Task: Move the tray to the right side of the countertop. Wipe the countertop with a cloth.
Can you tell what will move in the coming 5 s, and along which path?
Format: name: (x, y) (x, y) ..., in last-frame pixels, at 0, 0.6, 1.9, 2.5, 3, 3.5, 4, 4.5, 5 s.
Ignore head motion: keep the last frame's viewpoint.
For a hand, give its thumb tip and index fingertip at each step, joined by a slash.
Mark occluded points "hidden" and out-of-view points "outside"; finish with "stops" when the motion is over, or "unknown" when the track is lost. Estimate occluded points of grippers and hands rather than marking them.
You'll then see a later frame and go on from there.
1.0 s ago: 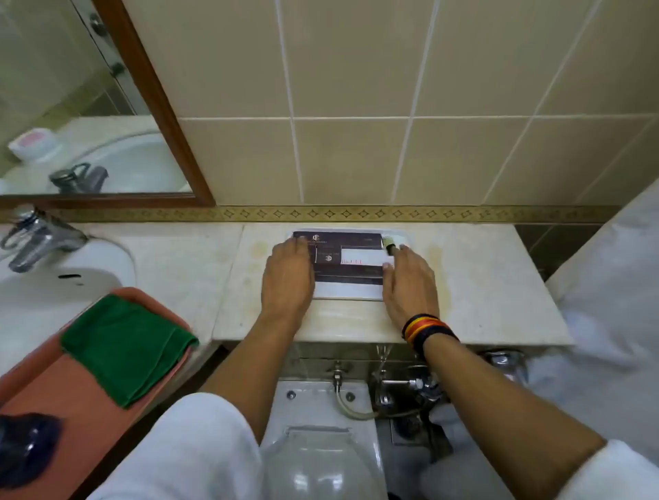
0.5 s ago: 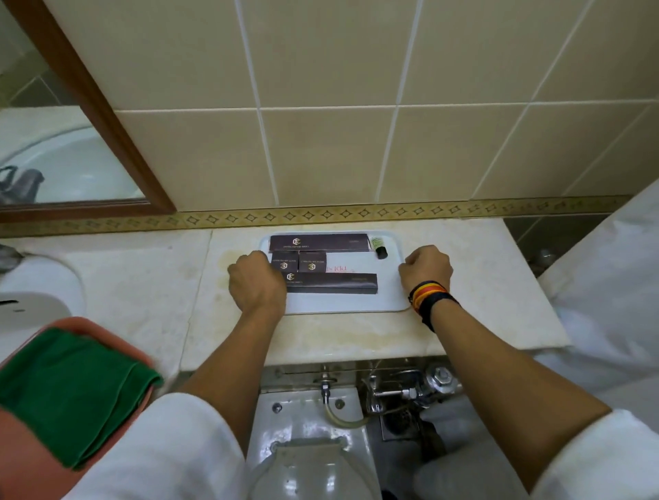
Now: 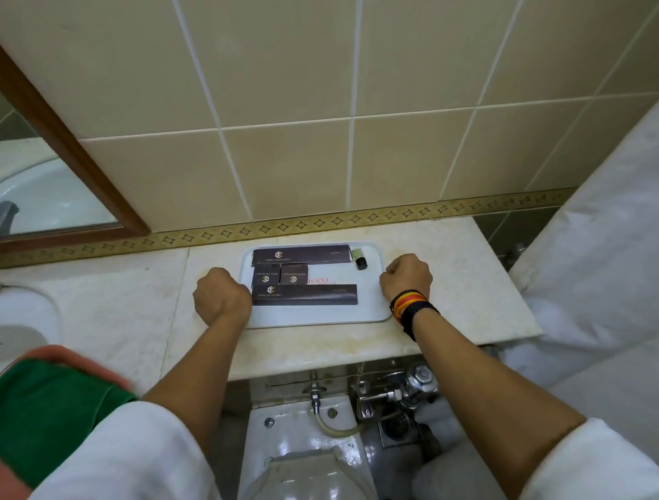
white tray with boxed toiletries: (314, 283) (484, 275) (472, 273) stops
green cloth: (54, 414) (54, 414) (54, 414) (54, 414) (33, 416) (18, 415) (266, 317) (316, 329) (407, 308)
left hand: (232, 291)/(229, 289) (425, 206)/(420, 205) (314, 198)/(303, 151) outside (28, 412)/outside (0, 402)/outside (266, 295)/(246, 287) (257, 300)/(255, 280) (309, 294)/(299, 269)
right hand: (389, 273)/(387, 273) (528, 339)/(532, 340) (363, 170)/(384, 112) (2, 351)/(8, 293) (76, 404)/(80, 393) (55, 411)/(70, 403) (284, 342)/(295, 328) (291, 328)/(308, 295) (387, 290)/(404, 269)

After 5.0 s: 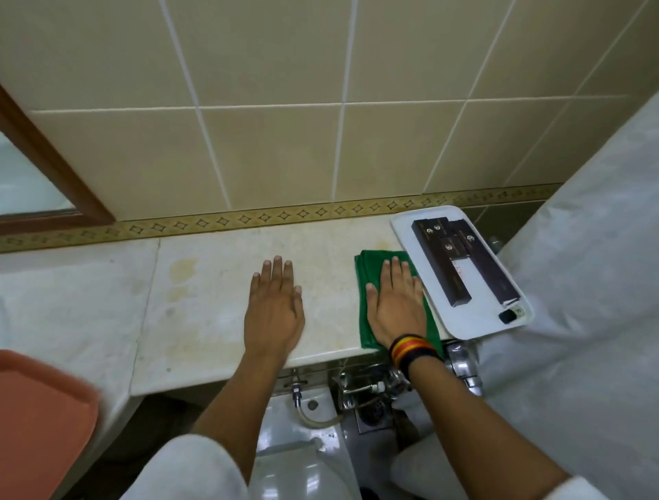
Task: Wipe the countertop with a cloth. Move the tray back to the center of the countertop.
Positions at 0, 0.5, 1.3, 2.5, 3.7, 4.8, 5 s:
white tray with boxed toiletries: (460, 271) (460, 271) (460, 271) (460, 271) (461, 269) (311, 274) (295, 279)
green cloth: (393, 301) (345, 258) (263, 273) (239, 318) (131, 302) stops
left hand: (294, 288)/(283, 262) (290, 287)/(282, 261) (270, 251)/(257, 230) (255, 294)/(230, 276) (373, 225)/(375, 207) (220, 266)/(217, 278) (214, 284)/(214, 293)
right hand: (373, 283)/(390, 262) (322, 242)/(338, 223) (348, 239)/(347, 228) (336, 243)/(340, 234) (457, 314)/(470, 334) (381, 281)/(383, 273) (368, 273)/(371, 267)

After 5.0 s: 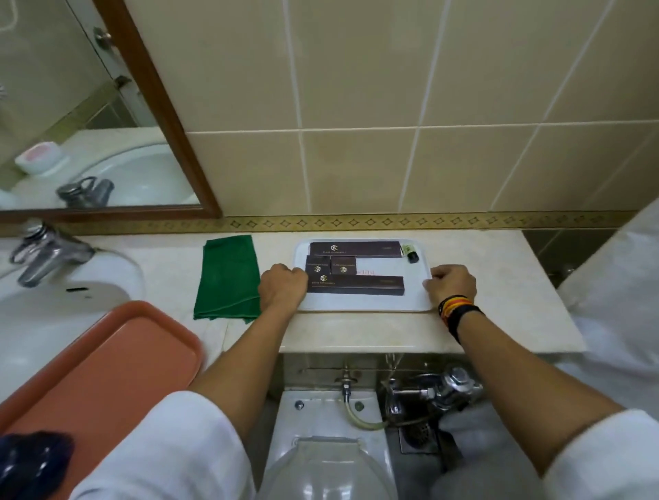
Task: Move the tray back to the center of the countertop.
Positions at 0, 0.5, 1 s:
left hand: (293, 273)/(291, 281) (317, 259)/(310, 226) (215, 247)/(204, 223)
right hand: (428, 281)/(431, 276) (382, 262)/(396, 230) (278, 259)/(288, 231)

